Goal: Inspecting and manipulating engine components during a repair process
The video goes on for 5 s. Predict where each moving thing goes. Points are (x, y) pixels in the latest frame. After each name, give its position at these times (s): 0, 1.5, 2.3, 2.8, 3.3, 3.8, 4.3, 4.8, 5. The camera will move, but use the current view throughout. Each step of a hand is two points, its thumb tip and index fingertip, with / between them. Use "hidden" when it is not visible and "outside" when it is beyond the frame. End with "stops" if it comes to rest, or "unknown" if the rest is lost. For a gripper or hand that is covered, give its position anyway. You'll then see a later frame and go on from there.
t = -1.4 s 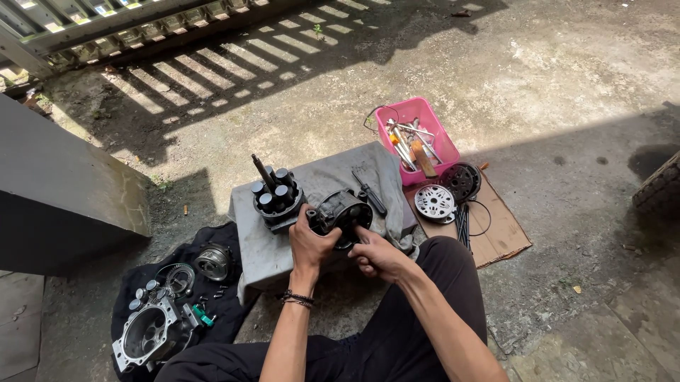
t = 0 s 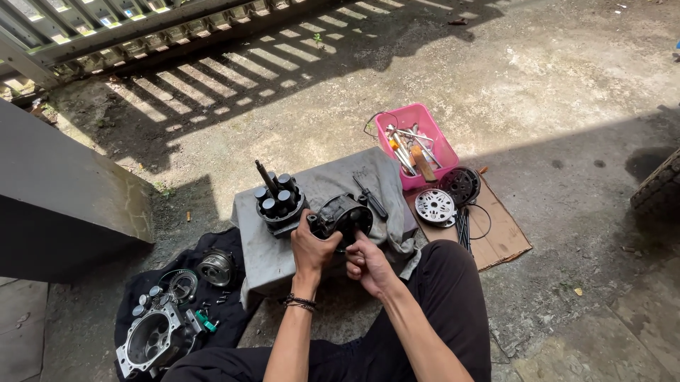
left hand: (336, 233)/(321, 222) (339, 233)/(323, 221) (340, 232)/(323, 220) (338, 233)/(323, 220) (336, 230)/(321, 218) (337, 230)/(322, 217) (335, 225)/(321, 215) (353, 204)/(332, 201) (352, 201)/(335, 197)
right hand: (351, 250)/(351, 228) (375, 247)/(369, 234) (353, 254)/(357, 239) (363, 248)/(363, 235) (357, 254)/(355, 223) (361, 253)/(360, 234) (375, 233)/(367, 230) (381, 235)/(360, 221) (378, 247)/(355, 228)

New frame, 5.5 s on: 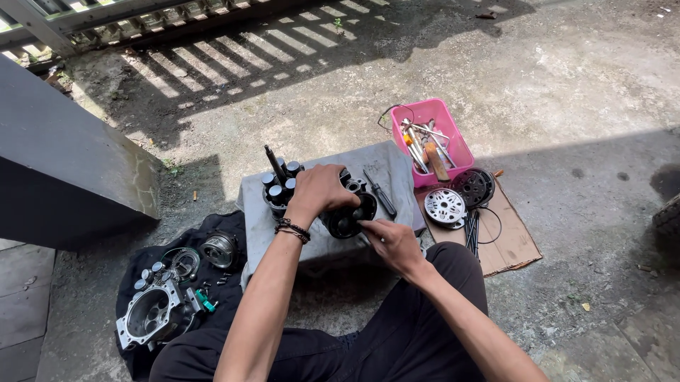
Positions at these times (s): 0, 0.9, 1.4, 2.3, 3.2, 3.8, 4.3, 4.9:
right hand: (367, 232)/(360, 226) (363, 235)/(359, 236) (365, 236)/(360, 233) (365, 228)/(372, 231) (374, 233)/(377, 240) (339, 254)/(335, 245) (340, 261)/(338, 253) (375, 231)/(377, 236)

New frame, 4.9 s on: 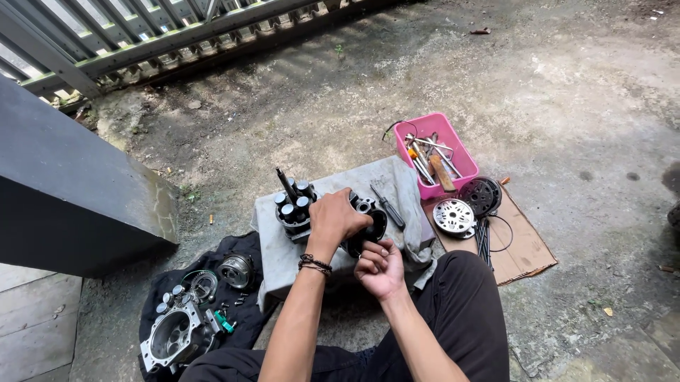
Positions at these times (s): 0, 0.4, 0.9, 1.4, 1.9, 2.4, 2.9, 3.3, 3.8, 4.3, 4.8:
dark round metal cylinder block: (363, 224) (363, 224) (364, 223) (364, 224) (363, 227) (364, 227) (363, 227) (362, 230) (357, 230) (353, 234) (336, 241)
small piece of sandpaper: hidden hidden hidden hidden hidden hidden hidden (370, 255) (409, 249) (400, 239) (390, 236)
left hand: (365, 220)/(351, 209) (366, 220)/(351, 208) (369, 220)/(352, 208) (369, 221)/(352, 209) (363, 222)/(351, 210) (365, 224)/(353, 210) (365, 225)/(351, 210) (363, 226)/(349, 213) (359, 226)/(343, 213) (360, 229)/(339, 214) (332, 243)/(317, 225)
right hand: (385, 241)/(388, 247) (391, 240)/(390, 247) (371, 253)/(374, 249) (358, 274)/(354, 238) (361, 272)/(365, 254) (374, 263)/(373, 253) (367, 275)/(368, 255) (369, 261)/(364, 256) (404, 247)/(401, 254) (395, 240)/(401, 243) (383, 236)/(386, 229)

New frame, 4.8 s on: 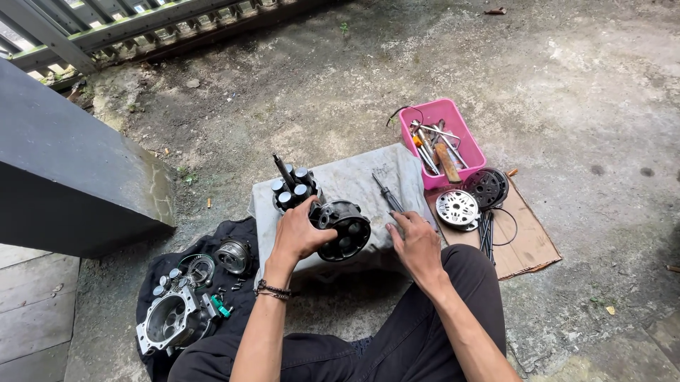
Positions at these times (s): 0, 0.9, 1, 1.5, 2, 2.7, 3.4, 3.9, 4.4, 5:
dark round metal cylinder block: (341, 228) (340, 231) (340, 230) (341, 230) (339, 227) (340, 229) (338, 227) (352, 224) (355, 222) (358, 222)
small piece of sandpaper: (397, 224) (380, 219) (381, 216) (381, 216) (381, 216) (381, 216) (391, 215) hidden hidden hidden
left hand: (337, 229)/(322, 211) (335, 233)/(319, 215) (336, 232)/(321, 215) (338, 232)/(320, 215) (332, 233)/(316, 216) (333, 234)/(318, 217) (333, 236)/(319, 222) (351, 233)/(331, 219) stops
right hand: (389, 224)/(392, 217) (387, 230)/(385, 218) (375, 250)/(372, 242) (352, 275)/(351, 255) (351, 267)/(353, 242) (390, 232)/(394, 232) (392, 218)/(390, 215) (365, 249)/(362, 243) (365, 258)/(360, 246) (371, 258)/(366, 242)

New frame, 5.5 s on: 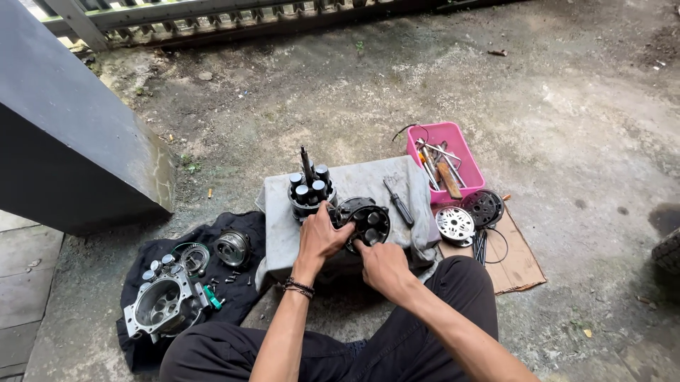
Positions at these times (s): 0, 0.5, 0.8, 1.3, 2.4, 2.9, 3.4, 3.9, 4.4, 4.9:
left hand: (351, 226)/(334, 213) (355, 235)/(335, 215) (355, 236)/(334, 215) (357, 235)/(335, 214) (358, 235)/(335, 213) (357, 233)/(334, 212) (357, 239)/(333, 213) stops
right hand: (368, 265)/(364, 246) (369, 262)/(370, 256) (370, 269)/(368, 253) (371, 268)/(370, 253) (365, 271)/(370, 259) (363, 268)/(366, 256) (364, 265)/(374, 265) (368, 268)/(369, 261) (368, 270)/(369, 258) (369, 279)/(367, 259)

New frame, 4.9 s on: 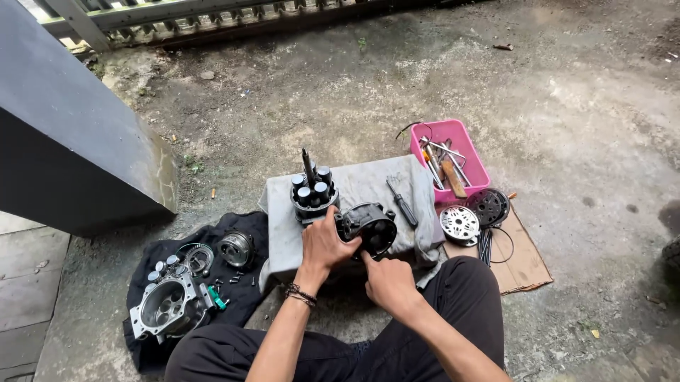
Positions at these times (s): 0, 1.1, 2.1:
right hand: (373, 277)/(371, 256) (372, 275)/(372, 255) (376, 259)/(375, 250)

